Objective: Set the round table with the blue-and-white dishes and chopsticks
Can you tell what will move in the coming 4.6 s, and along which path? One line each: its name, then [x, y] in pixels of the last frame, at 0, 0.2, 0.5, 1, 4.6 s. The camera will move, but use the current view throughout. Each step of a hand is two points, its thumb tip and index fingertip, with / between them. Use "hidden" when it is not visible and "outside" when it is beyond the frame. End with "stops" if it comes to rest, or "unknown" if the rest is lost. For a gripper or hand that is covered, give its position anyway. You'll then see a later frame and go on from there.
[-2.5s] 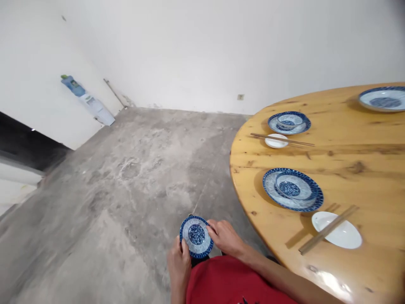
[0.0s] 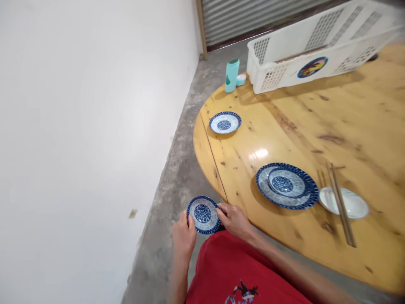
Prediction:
blue-and-white patterned bowl: [204, 215] [202, 184] [220, 167] [228, 142] [226, 121]
left hand: [188, 215]/[192, 214] [188, 186]/[191, 187] [205, 165]/[206, 167] [219, 137]/[219, 140] [225, 115]/[227, 115]
right hand: [216, 207]/[222, 217] [217, 182]/[219, 190] [233, 168]/[234, 177] [236, 144]/[232, 152] [232, 125]/[227, 126]

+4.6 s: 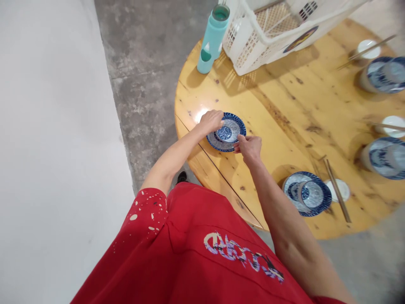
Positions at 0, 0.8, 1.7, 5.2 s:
blue-and-white patterned bowl: [227, 132] [237, 128] stops
left hand: [223, 122]/[220, 120] [263, 205]/[252, 211] outside outside
right hand: [238, 138]/[236, 142] [280, 224]/[266, 218] outside/[381, 295] outside

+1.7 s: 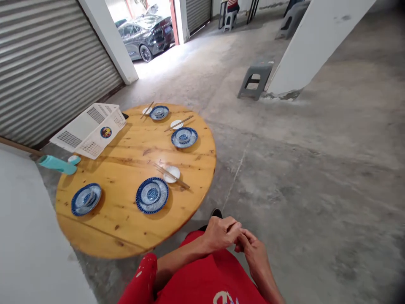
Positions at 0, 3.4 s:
left hand: [236, 227]/[231, 236] [151, 86]/[152, 88]
right hand: [236, 231]/[234, 237] [152, 87]/[156, 90]

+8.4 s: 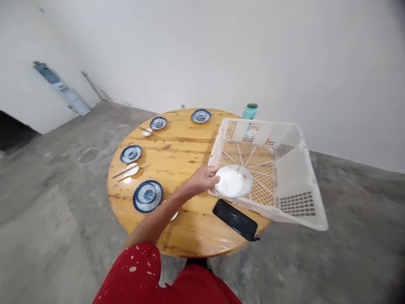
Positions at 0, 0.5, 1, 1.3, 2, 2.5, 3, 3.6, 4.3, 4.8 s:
small white saucer: [233, 181] [135, 300] [83, 274] [60, 241] [57, 187] [64, 157] [87, 135] [115, 112] [149, 91] [171, 90]
pair of wooden chopsticks: hidden hidden [154, 259] [103, 232] [79, 173] [84, 155] [100, 139] [123, 112] [146, 100] [167, 97]
left hand: [218, 180]/[223, 182] [131, 295]/[136, 291] [91, 267]/[98, 267] [70, 240]/[77, 240] [54, 191]/[62, 193] [63, 160]/[70, 162] [89, 138]/[94, 140] [115, 114]/[117, 116] [151, 94]/[154, 97] [174, 93]/[176, 96]

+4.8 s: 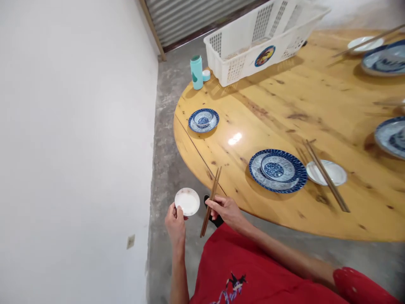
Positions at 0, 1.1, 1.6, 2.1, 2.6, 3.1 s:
small white saucer: [187, 202] [211, 139] [213, 136] [212, 136] [210, 133] [210, 133]
pair of wooden chopsticks: [211, 202] [211, 162] [216, 157] [215, 155] [214, 140] [209, 139]
left hand: [179, 205]/[180, 202] [208, 143]/[209, 143] [210, 140]/[210, 141] [210, 139]/[209, 140] [199, 150]/[197, 156] [202, 147]/[199, 151]
right hand: [205, 200]/[210, 209] [204, 157]/[204, 163] [208, 152]/[206, 161] [207, 149]/[207, 159] [203, 135]/[205, 145] [208, 139]/[206, 140]

